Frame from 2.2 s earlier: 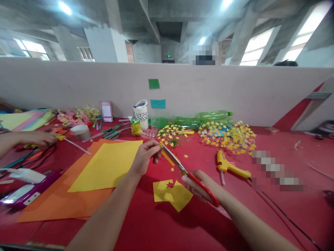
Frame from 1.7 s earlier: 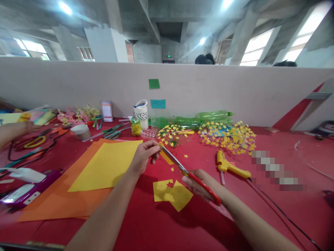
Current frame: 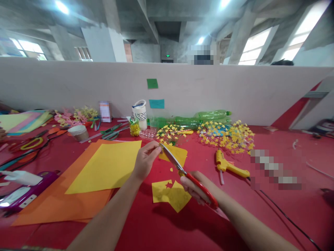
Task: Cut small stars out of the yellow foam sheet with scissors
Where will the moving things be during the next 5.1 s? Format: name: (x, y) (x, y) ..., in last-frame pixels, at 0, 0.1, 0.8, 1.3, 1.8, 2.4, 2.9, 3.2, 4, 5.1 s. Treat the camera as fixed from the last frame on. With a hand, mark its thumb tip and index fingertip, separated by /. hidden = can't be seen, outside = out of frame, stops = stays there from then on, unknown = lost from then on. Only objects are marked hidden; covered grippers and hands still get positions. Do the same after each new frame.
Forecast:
red-handled scissors: (183, 172) (183, 172) (182, 172) (197, 155) (215, 148) (209, 150) (197, 156) (195, 157) (186, 169) (186, 171)
small yellow foam piece: (174, 155) (174, 155) (174, 154) (179, 159) (194, 148) (189, 153) (180, 169) (178, 164) (157, 147) (159, 150)
small yellow foam star: hidden hidden hidden (169, 155) (173, 164) (171, 166) hidden hidden (168, 167) (168, 167)
left hand: (161, 148)/(161, 154) (161, 148)/(161, 154) (161, 147)/(162, 154) (166, 153)/(168, 157) (171, 163)/(170, 168) (171, 163)/(167, 168) (177, 169)/(177, 174) (176, 162)/(179, 161) (159, 146)/(159, 142) (163, 150)/(162, 146)
right hand: (181, 177)/(187, 190) (181, 177)/(187, 190) (177, 178)/(187, 190) (189, 162)/(197, 174) (203, 153)/(209, 164) (197, 158)/(204, 167) (190, 166)/(195, 170) (190, 169)/(192, 171) (182, 179)/(191, 182) (182, 176)/(192, 186)

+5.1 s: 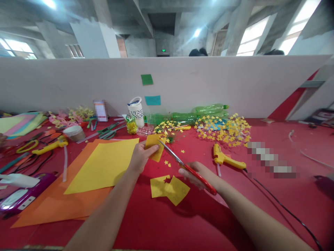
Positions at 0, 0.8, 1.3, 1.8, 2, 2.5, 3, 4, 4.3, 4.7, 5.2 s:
small yellow foam piece: (155, 146) (152, 147) (152, 148) (155, 148) (158, 148) (158, 149) (157, 149) (154, 136) stops
left hand: (159, 146)/(158, 142) (157, 148)/(157, 144) (157, 149)/(157, 146) (158, 147)/(160, 142) (160, 148)/(161, 140) (160, 147)/(161, 141) (159, 148)/(161, 141) (163, 145)/(169, 151) (155, 141)/(158, 144) stops
right hand: (179, 171)/(189, 180) (179, 171)/(188, 182) (179, 171)/(189, 182) (178, 171)/(186, 180) (178, 170)/(183, 181) (178, 170)/(183, 183) (179, 169)/(186, 182) (178, 167)/(185, 178) (176, 170)/(184, 179) stops

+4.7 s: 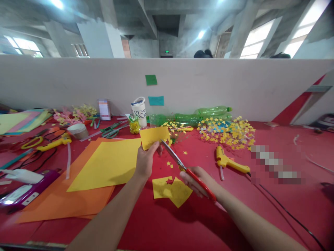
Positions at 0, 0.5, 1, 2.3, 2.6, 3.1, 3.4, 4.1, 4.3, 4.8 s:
left hand: (159, 143)/(160, 144) (159, 144)/(160, 147) (159, 144)/(159, 147) (161, 145)/(163, 152) (160, 146)/(159, 150) (157, 147)/(155, 151) (158, 147)/(155, 152) (163, 145)/(166, 150) stops

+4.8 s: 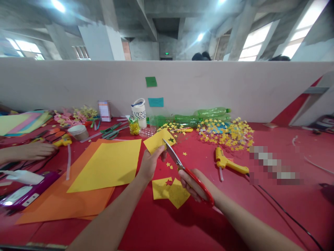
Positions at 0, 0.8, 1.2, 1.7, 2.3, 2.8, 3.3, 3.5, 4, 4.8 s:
left hand: (163, 147)/(164, 154) (161, 145)/(162, 146) (157, 143)/(159, 143) (157, 144)/(159, 148) (157, 144)/(159, 148) (157, 145)/(157, 150) (156, 145)/(157, 149) (157, 145)/(160, 148) (160, 147)/(163, 152) (162, 148)/(164, 150)

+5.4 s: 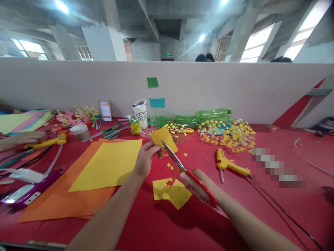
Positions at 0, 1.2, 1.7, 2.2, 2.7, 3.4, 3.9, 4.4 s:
small yellow foam piece: (164, 140) (168, 146) (167, 146) (167, 147) (167, 147) (169, 142) stops

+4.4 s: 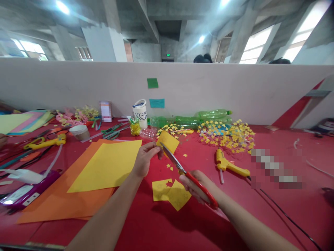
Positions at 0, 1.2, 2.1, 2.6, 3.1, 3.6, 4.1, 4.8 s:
small yellow foam piece: (168, 143) (164, 146) (163, 149) (163, 149) stops
left hand: (160, 148)/(162, 153) (156, 144)/(158, 145) (157, 146)/(158, 150) stops

